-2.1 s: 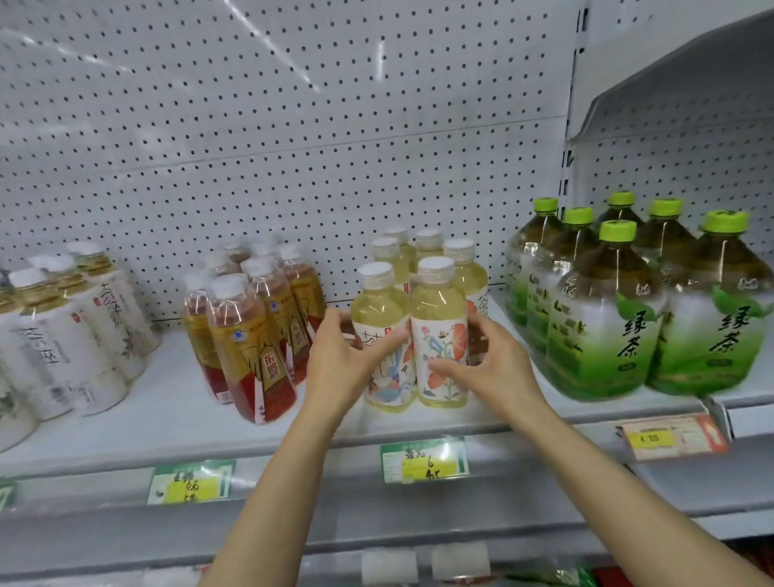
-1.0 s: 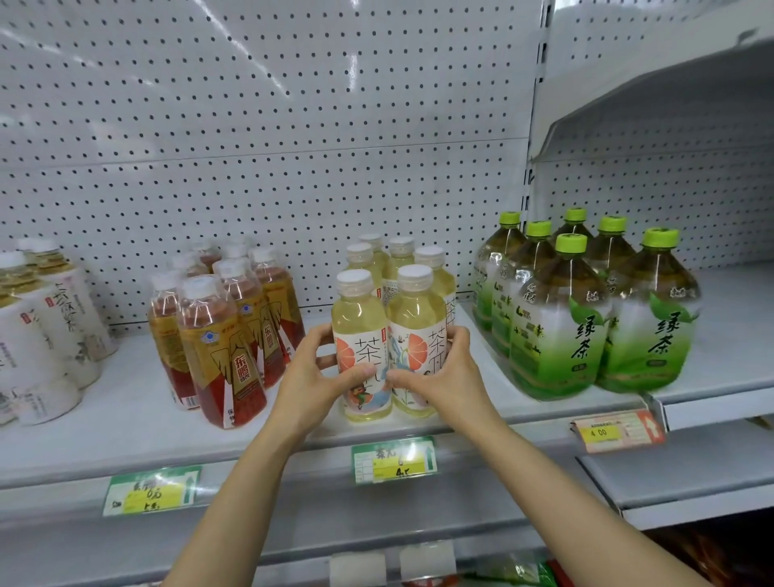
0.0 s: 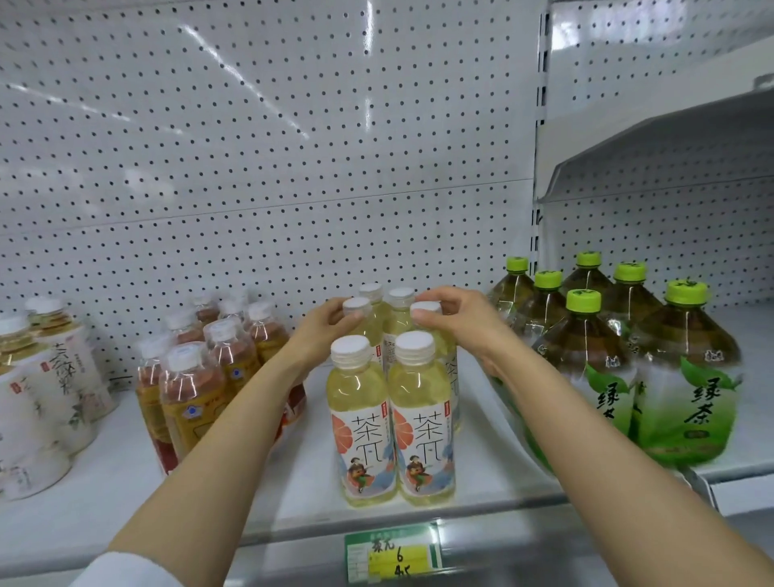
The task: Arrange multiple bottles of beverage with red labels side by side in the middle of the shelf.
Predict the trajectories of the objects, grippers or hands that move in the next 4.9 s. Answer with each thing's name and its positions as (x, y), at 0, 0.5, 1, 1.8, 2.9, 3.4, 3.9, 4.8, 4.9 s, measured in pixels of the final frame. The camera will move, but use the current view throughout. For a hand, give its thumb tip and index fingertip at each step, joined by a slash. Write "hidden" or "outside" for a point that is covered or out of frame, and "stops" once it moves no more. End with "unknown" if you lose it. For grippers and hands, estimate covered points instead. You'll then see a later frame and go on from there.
yellow tea bottle with grapefruit label: (359, 327) (342, 332) (350, 334) (345, 340) (345, 340) (345, 336) (339, 365) stops
yellow tea bottle with grapefruit label: (435, 339) (394, 334) (398, 334) (394, 341) stops
yellow tea bottle with grapefruit label: (375, 306) (375, 306) (375, 306) (367, 315) (342, 336) stops
left hand: (363, 314)/(362, 306) (347, 321)/(352, 315) (349, 338)/(362, 313) (374, 298)/(369, 287) (324, 333)/(364, 343) (326, 340)/(364, 350) (386, 464)/(337, 367) (370, 454)/(343, 386) (367, 472)/(342, 404)
right hand: (409, 316)/(413, 299) (373, 327)/(393, 309) (405, 330)/(399, 313) (383, 303)/(397, 296) (424, 295)/(396, 313) (445, 343)/(397, 360) (387, 419)/(432, 357) (381, 469)/(430, 403) (389, 477)/(437, 413)

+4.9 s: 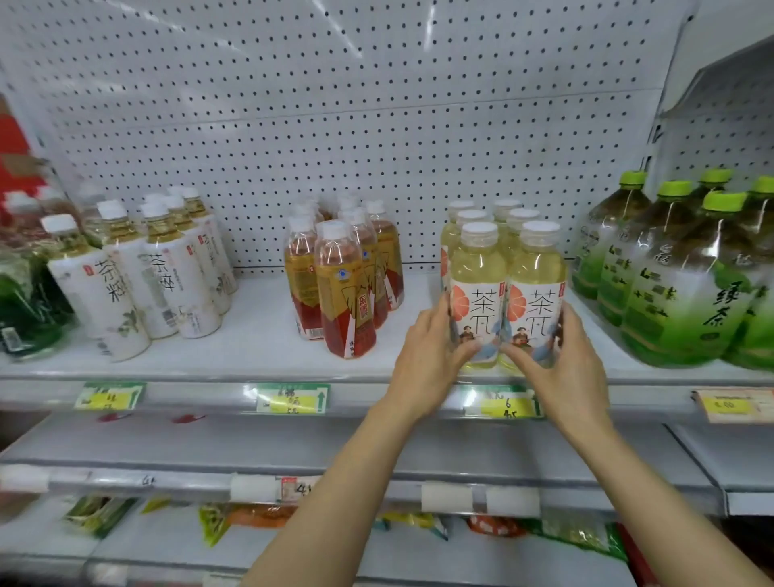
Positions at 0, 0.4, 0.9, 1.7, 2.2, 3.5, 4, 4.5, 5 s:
red and gold label drink bottle: (304, 280) (304, 280) (290, 284) (286, 296) (293, 302) (283, 305) stops
red and gold label drink bottle: (343, 290) (343, 290) (344, 290) (332, 296) (335, 300) (336, 306) stops
red and gold label drink bottle: hidden (299, 223) (299, 223) (299, 223) (299, 223) (287, 234) stops
red and gold label drink bottle: (366, 260) (366, 260) (366, 260) (366, 260) (366, 260) (334, 233) (325, 231) stops
red and gold label drink bottle: hidden hidden (345, 227) (345, 227) (345, 227) (345, 227) (345, 227) (294, 215) (287, 217)
red and gold label drink bottle: (386, 252) (386, 252) (386, 252) (386, 252) (386, 252) (386, 252) (378, 226) (335, 219) (329, 217)
left hand: (479, 340)/(456, 286) (284, 284)/(257, 265) (313, 277)/(297, 253) (292, 335)/(286, 285) (298, 346)/(291, 301) (298, 231)/(298, 217) (347, 199)/(350, 185) (310, 213)/(317, 193) (293, 180)/(285, 170)
right hand: (498, 345)/(545, 300) (383, 353)/(400, 313) (318, 320)/(364, 279) (302, 344)/(352, 292) (311, 334)/(350, 293) (337, 225)/(335, 211) (366, 204)/(383, 189) (339, 211)/(335, 203) (354, 173)/(354, 179)

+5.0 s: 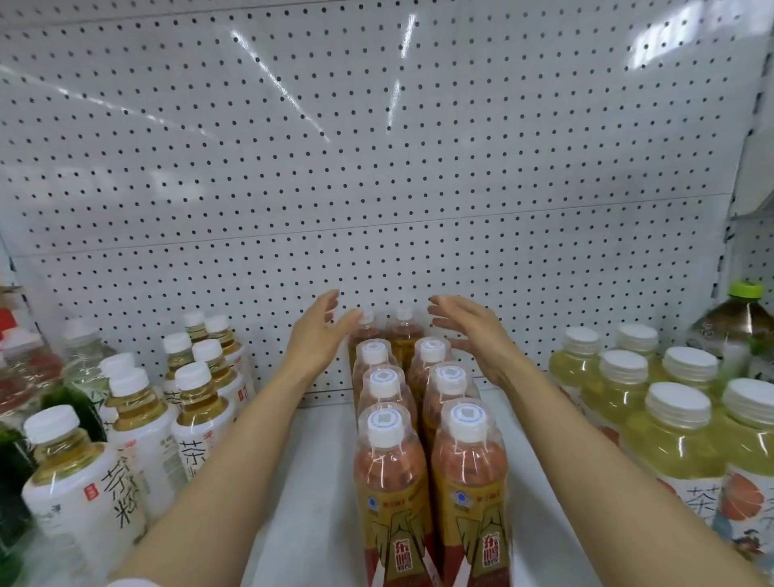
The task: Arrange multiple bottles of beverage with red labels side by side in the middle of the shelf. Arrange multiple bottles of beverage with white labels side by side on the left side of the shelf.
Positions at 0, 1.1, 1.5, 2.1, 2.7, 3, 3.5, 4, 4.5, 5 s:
red and gold label drink bottle: (394, 506) (394, 506) (394, 501) (378, 504) stops
red and gold label drink bottle: (472, 502) (472, 502) (470, 494) (453, 515) (456, 502) stops
white label tea bottle: (82, 499) (82, 499) (82, 499) (82, 499) (82, 499) (82, 499) (82, 499) (63, 498) (49, 505) (60, 516)
white label tea bottle: (203, 426) (203, 426) (203, 426) (203, 426) (203, 426) (203, 426) (203, 426) (235, 446) (304, 377) (286, 380)
left hand: (361, 307)/(341, 290) (351, 342)/(387, 362) (377, 478)/(386, 429) (404, 557)/(366, 459) (404, 549)/(373, 482) (385, 581)/(339, 502) (113, 554)/outside (102, 528)/(57, 475) (98, 533)/(44, 466) (87, 561)/(88, 482)
right hand: (438, 298)/(429, 300) (446, 344)/(432, 346) (506, 436)/(447, 439) (469, 508)/(458, 451) (443, 557)/(469, 472) (460, 567)/(497, 485) outside (202, 480)/(249, 430) (280, 397)/(309, 375) (270, 409)/(311, 384)

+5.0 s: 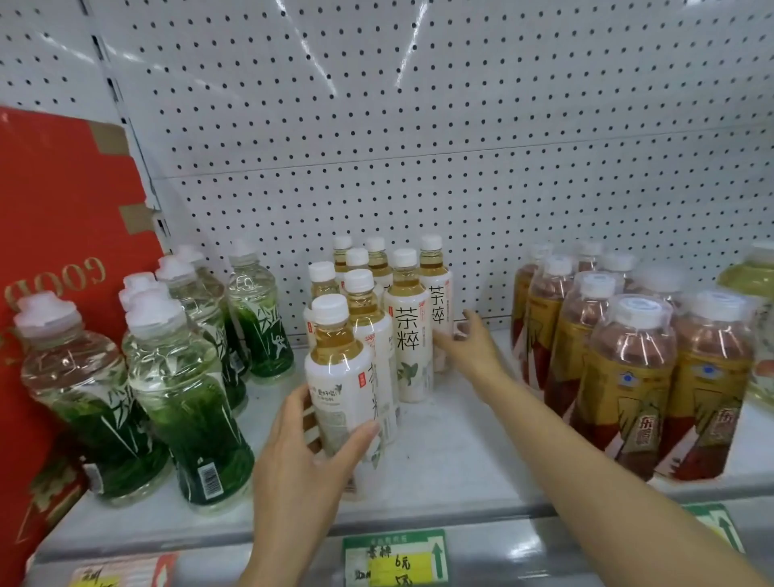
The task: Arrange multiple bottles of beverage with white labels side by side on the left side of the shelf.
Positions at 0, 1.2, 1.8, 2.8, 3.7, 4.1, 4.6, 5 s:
white label tea bottle: (343, 393) (480, 364) (535, 319) stops
white label tea bottle: (409, 328) (409, 328) (409, 328) (409, 328) (472, 430) (453, 403) (432, 407) (444, 418)
white label tea bottle: (321, 294) (321, 294) (408, 367) (509, 387) (512, 365) stops
white label tea bottle: (357, 266) (357, 266) (357, 266) (358, 327) (369, 331) (372, 260) stops
white label tea bottle: (341, 258) (341, 258) (341, 258) (341, 258) (341, 258) (338, 290) (324, 333) (358, 373)
left hand: (387, 429)/(327, 374) (426, 383)/(375, 335) (451, 394)/(400, 352) (418, 292)/(401, 286) (401, 332)/(370, 311) (358, 271)/(334, 267) (334, 300)/(321, 288) (383, 380)/(354, 340)
right hand: (429, 328)/(456, 308) (451, 377)/(501, 319) (415, 401)/(454, 328) (472, 385)/(528, 329) (441, 448)/(513, 364) (420, 464)/(486, 365) (399, 442)/(466, 357) (403, 434)/(471, 345)

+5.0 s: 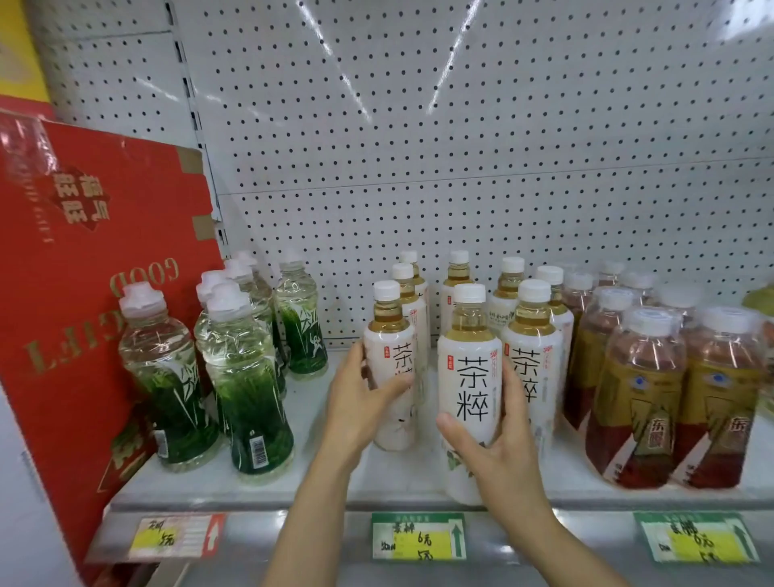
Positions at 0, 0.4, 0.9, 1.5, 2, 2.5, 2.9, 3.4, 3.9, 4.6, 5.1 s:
white label tea bottle: (556, 321) (556, 321) (556, 321) (556, 321) (556, 321) (538, 346) (508, 350) (470, 343) (471, 344) (465, 328) (468, 278)
white label tea bottle: (505, 305) (505, 305) (505, 305) (505, 305) (505, 305) (505, 305) (505, 305) (505, 305) (505, 305) (509, 334) (476, 343)
white label tea bottle: (469, 393) (439, 392) (402, 377) (404, 371) (425, 370) stops
white label tea bottle: (532, 363) (532, 363) (532, 363) (521, 370) (467, 384) (346, 358) (335, 364) (358, 371) (379, 402) stops
white label tea bottle: (392, 366) (414, 305) stops
left hand: (413, 376)/(388, 339) (398, 345)/(375, 327) (428, 377)/(392, 329) (426, 370)/(387, 323) (500, 372)/(437, 316) (376, 348)/(294, 307) (356, 346)/(302, 312) (378, 351)/(328, 311) (467, 281)/(454, 205) (473, 286)/(471, 263) (390, 255)/(365, 214)
right hand: (431, 418)/(494, 344) (408, 413)/(456, 348) (412, 413)/(442, 349) (488, 396)/(552, 346) (509, 427)/(522, 363) (501, 378)/(571, 340) (480, 389)/(526, 365) (441, 376)/(489, 351) (509, 319)/(539, 290) (495, 361)/(518, 344) (454, 371)/(488, 348)

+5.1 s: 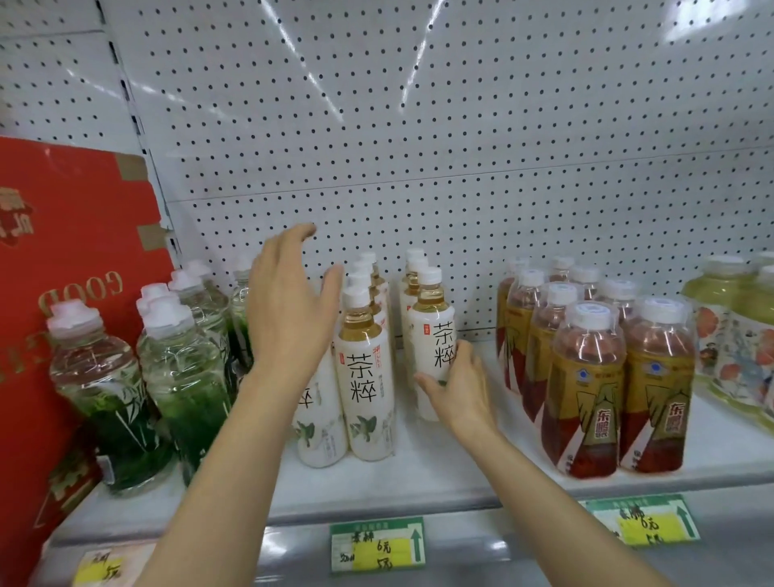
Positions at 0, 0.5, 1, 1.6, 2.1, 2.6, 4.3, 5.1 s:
white label tea bottle: (432, 345) (422, 341) (412, 325) (412, 325) (412, 325) (395, 283) (394, 301) (385, 308)
white label tea bottle: (317, 409) (304, 387) (435, 372) (406, 374) (406, 375) (407, 377) (410, 377) (403, 379)
white label tea bottle: (362, 271) (362, 271) (362, 271) (362, 271) (362, 271) (362, 272) (350, 272) (345, 278)
white label tea bottle: (373, 307) (373, 307) (373, 307) (373, 307) (373, 307) (365, 309) (360, 306) (340, 303)
left hand: (337, 261)/(310, 220) (327, 396)/(292, 374) (451, 406)/(402, 341) (375, 413)/(338, 364) (281, 279)/(307, 266) (314, 324)/(354, 324) (319, 306)/(351, 320) (382, 402)/(338, 343)
right hand: (415, 373)/(448, 348) (413, 371)/(447, 342) (416, 442)/(429, 387) (401, 433)/(411, 380) (464, 306)/(464, 292) (436, 330)/(404, 333) (425, 280)/(401, 303) (393, 395)/(433, 322)

